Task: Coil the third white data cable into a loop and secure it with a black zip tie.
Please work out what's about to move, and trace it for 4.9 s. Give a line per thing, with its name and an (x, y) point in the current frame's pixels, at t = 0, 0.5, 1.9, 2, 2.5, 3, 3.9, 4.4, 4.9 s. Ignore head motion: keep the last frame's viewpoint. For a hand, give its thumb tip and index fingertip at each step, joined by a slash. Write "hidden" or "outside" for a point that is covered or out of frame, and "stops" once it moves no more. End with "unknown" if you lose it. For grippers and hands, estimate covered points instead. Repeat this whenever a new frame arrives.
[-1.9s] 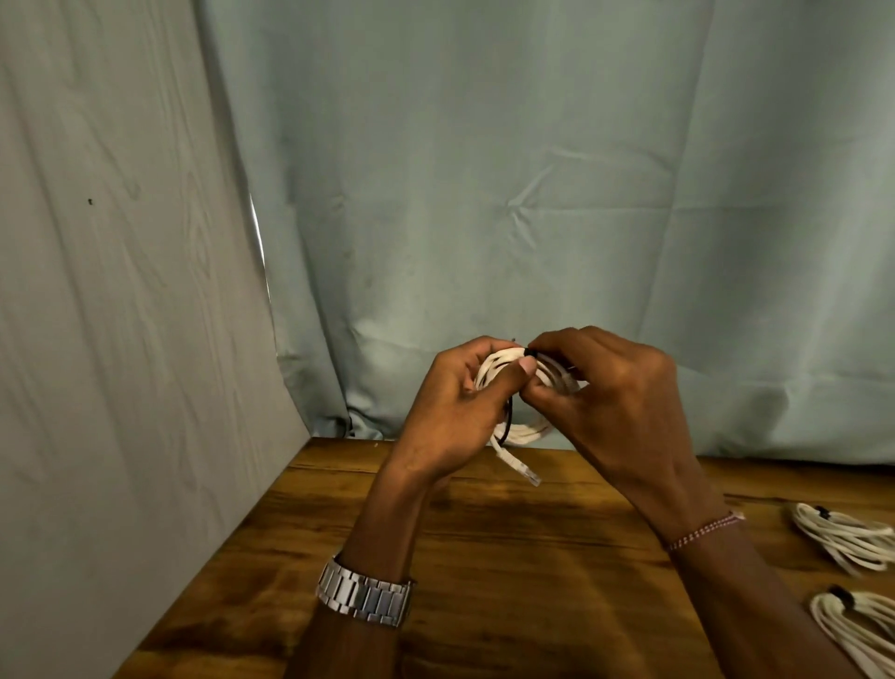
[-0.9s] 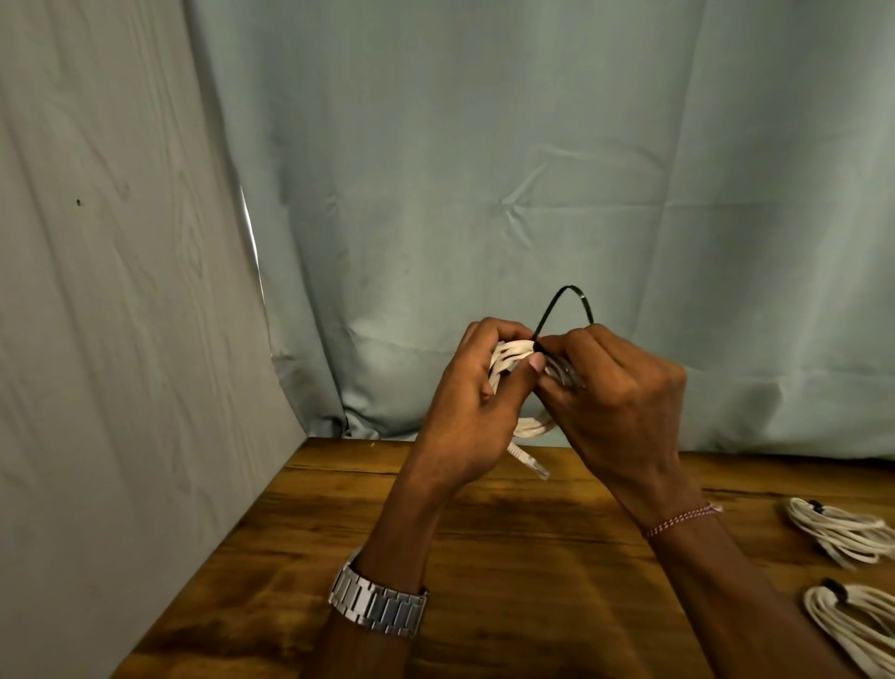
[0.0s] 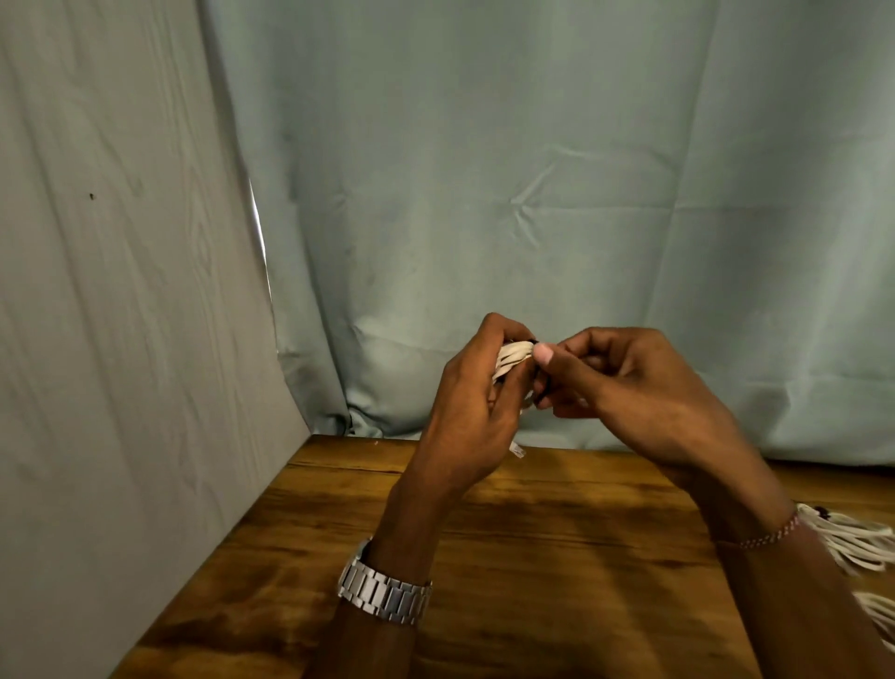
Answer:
coiled white data cable: (520, 372) (538, 380) (524, 366) (527, 366) (536, 373) (537, 375) (516, 372) (535, 381) (534, 384)
black zip tie: (537, 349) (554, 361) (514, 334) (516, 336) (527, 340) (529, 338) (517, 334) (544, 345) (543, 345)
left hand: (533, 352)/(532, 345) (548, 371)/(543, 357) (503, 334)/(512, 346) (504, 338)/(516, 351) (512, 339)/(526, 355) (512, 334)/(530, 341) (512, 338)/(516, 327) (536, 349)/(543, 338) (532, 348)/(540, 339)
right hand: (540, 353)/(534, 371) (565, 334)/(556, 371) (522, 353)/(510, 391) (524, 353)/(506, 389) (527, 358)/(517, 401) (539, 351)/(534, 395) (524, 348)/(556, 378) (532, 358)/(572, 332) (535, 364)/(542, 322)

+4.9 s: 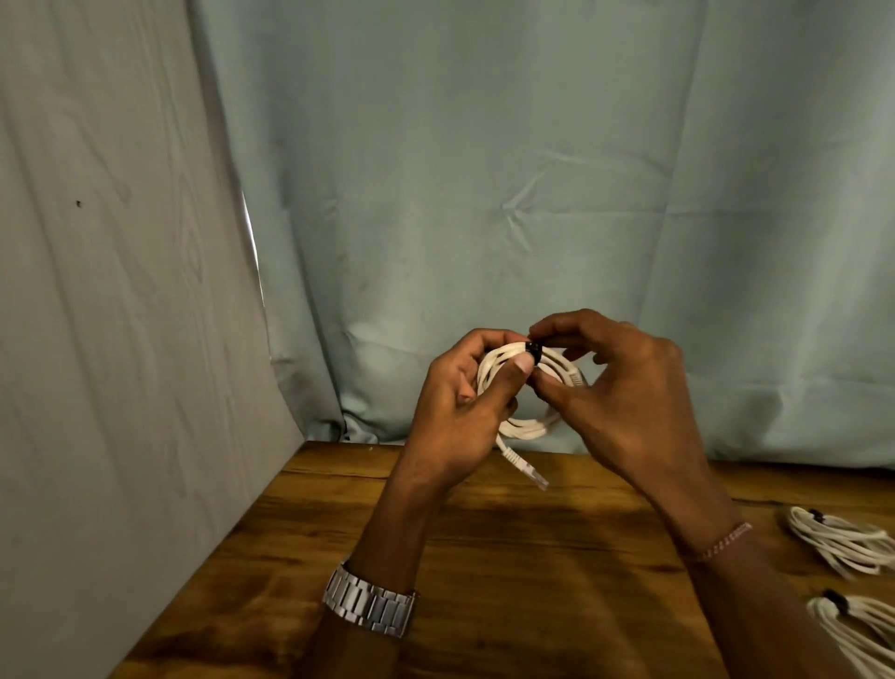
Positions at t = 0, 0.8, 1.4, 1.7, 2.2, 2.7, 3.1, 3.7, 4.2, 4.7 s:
right hand: (526, 369)/(533, 327) (550, 357)/(534, 331) (565, 368)/(555, 361) (556, 365)/(553, 358) (554, 356)/(558, 353) (557, 349)/(559, 348) (556, 348)/(558, 347) (552, 339)/(551, 348) (552, 345)/(544, 336) (555, 343)/(553, 343)

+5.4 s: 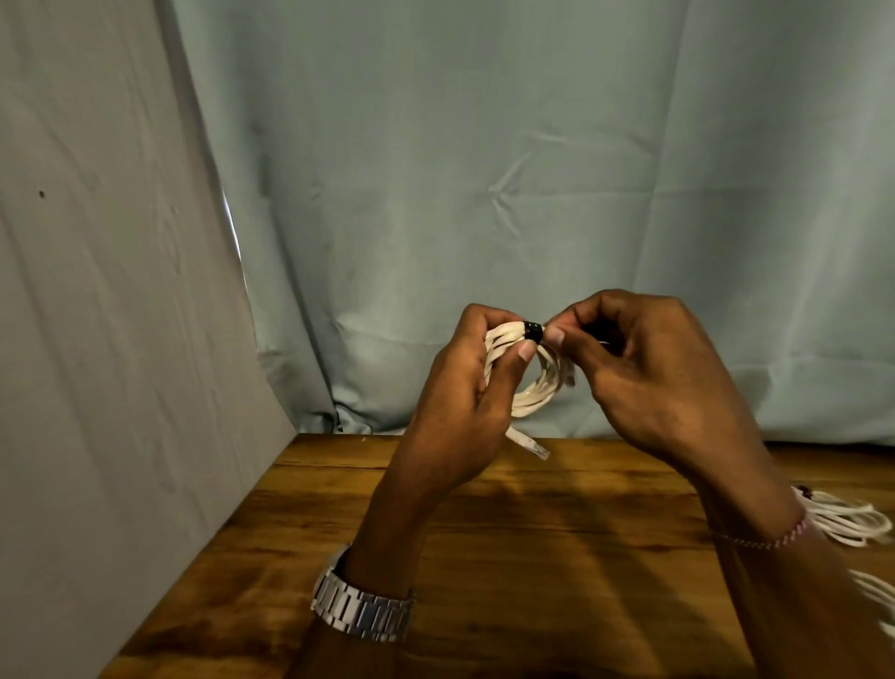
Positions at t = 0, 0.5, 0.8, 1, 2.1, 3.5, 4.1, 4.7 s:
coiled white data cable: (524, 368) (517, 362) (519, 361) (513, 360) (511, 373) (497, 369) (508, 376) (510, 381)
black zip tie: (533, 330) (530, 328) (532, 335) (525, 331) (524, 345) (511, 341) (521, 347) (523, 355)
left hand: (531, 338)/(530, 326) (525, 338)/(516, 323) (529, 346)/(519, 330) (522, 345)/(513, 327) (519, 352)/(519, 336) (506, 352)/(507, 333) (516, 352)/(514, 336) (519, 361)/(517, 349)
right hand: (549, 328)/(544, 330) (544, 319)/(545, 325) (544, 324)/(543, 330) (537, 321)/(537, 322) (545, 343)/(544, 343) (540, 345)/(529, 325) (551, 348)/(538, 322) (550, 366)/(532, 358)

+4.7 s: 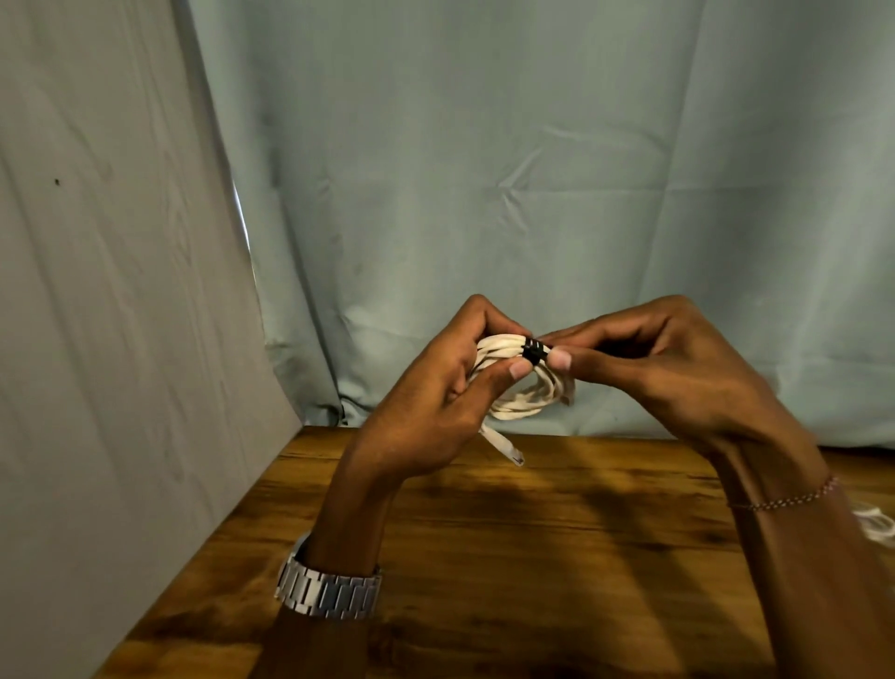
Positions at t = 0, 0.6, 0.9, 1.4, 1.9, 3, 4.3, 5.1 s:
coiled white data cable: (520, 377) (512, 383) (514, 384) (507, 384) (517, 405) (500, 401) (498, 415) (501, 343)
black zip tie: (534, 350) (527, 353) (527, 354) (522, 352) (538, 379) (510, 365) (500, 379) (520, 317)
left hand: (530, 356)/(528, 345) (520, 358)/(522, 345) (526, 359)/(526, 346) (515, 358)/(517, 344) (532, 383)/(533, 372) (516, 379)/(512, 366) (508, 387)/(521, 369) (520, 367)/(512, 330)
right hand: (561, 362)/(542, 354) (546, 359)/(534, 338) (544, 358)/(540, 345) (553, 366)/(540, 349) (553, 381)/(550, 380) (515, 371)/(496, 339) (501, 379)/(494, 363) (517, 338)/(519, 335)

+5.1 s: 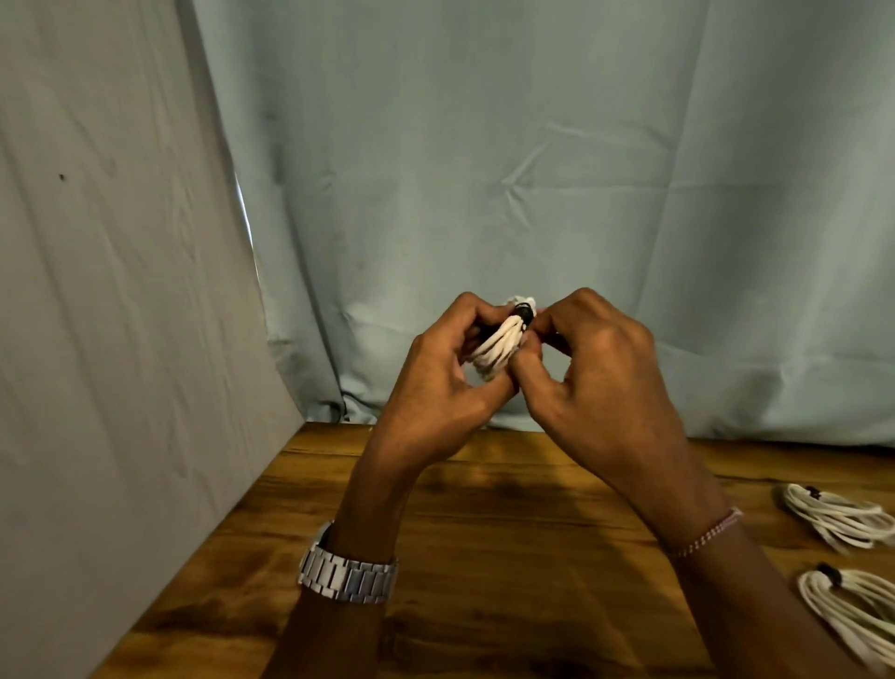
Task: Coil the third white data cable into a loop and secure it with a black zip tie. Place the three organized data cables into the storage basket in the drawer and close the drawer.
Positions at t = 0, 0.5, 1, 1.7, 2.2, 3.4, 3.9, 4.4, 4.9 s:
coiled white data cable: (503, 339) (509, 339) (508, 366) (512, 334) (526, 323) (756, 524) (741, 584) (739, 605) (739, 605)
coiled white data cable: (852, 610) (852, 610) (852, 610) (852, 610) (852, 610) (852, 610) (852, 610) (852, 610) outside
black zip tie: (523, 312) (527, 311) (512, 304) (494, 295) (514, 282) (760, 475) (761, 558) (753, 582) (753, 582)
left hand: (523, 363)/(515, 326) (505, 356)/(512, 307) (508, 354)/(520, 320) (473, 324)/(487, 312) (503, 335)/(508, 334) (730, 514)/(717, 503) (717, 572)/(712, 567) (742, 522)/(718, 535) (834, 484)/(784, 493)
right hand: (520, 333)/(522, 330) (518, 336)/(528, 340) (517, 356)/(529, 361) (543, 343)/(536, 300) (566, 334)/(557, 307) (811, 567)/(793, 560) outside outside (889, 599)/outside

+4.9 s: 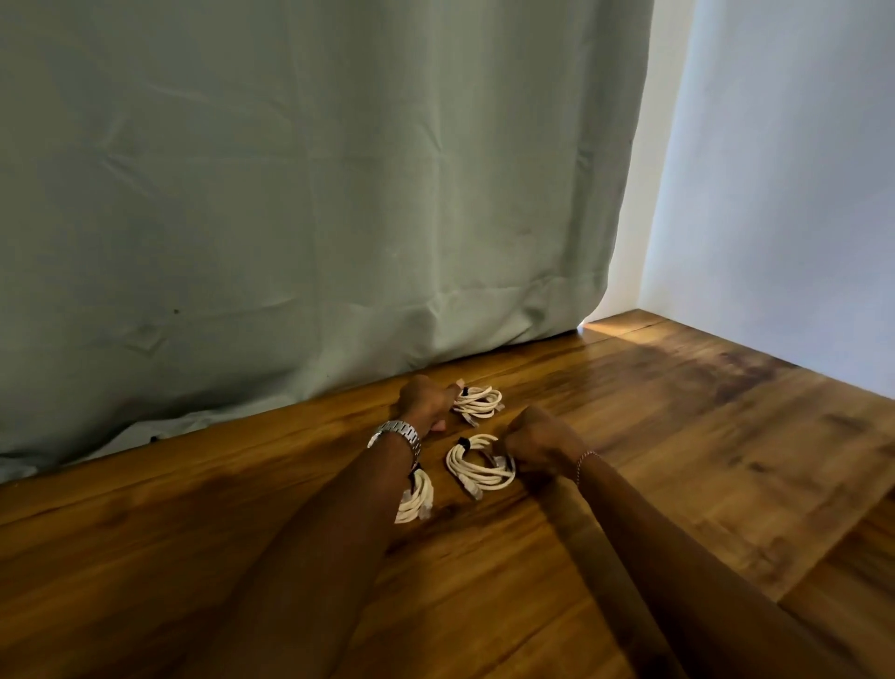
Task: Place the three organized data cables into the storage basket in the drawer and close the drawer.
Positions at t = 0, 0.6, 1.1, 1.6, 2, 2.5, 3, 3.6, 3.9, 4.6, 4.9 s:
coiled white data cable: (477, 402) (485, 397) (550, 403) (760, 499) outside outside outside outside stops
coiled white data cable: (481, 463) (507, 457) (595, 413) outside outside outside outside outside outside hidden hidden
left hand: (465, 382)/(444, 399) (468, 387)/(469, 384) (548, 406)/(544, 395) (765, 506)/(759, 489) outside outside outside outside (692, 615)/(634, 474) (383, 619)/(345, 481) (393, 600)/(347, 483)
right hand: (488, 447)/(502, 455) (522, 447)/(523, 441) (621, 414)/(623, 415) outside outside outside outside outside (738, 493)/(737, 483) (395, 474)/(434, 501) (409, 488)/(426, 499)

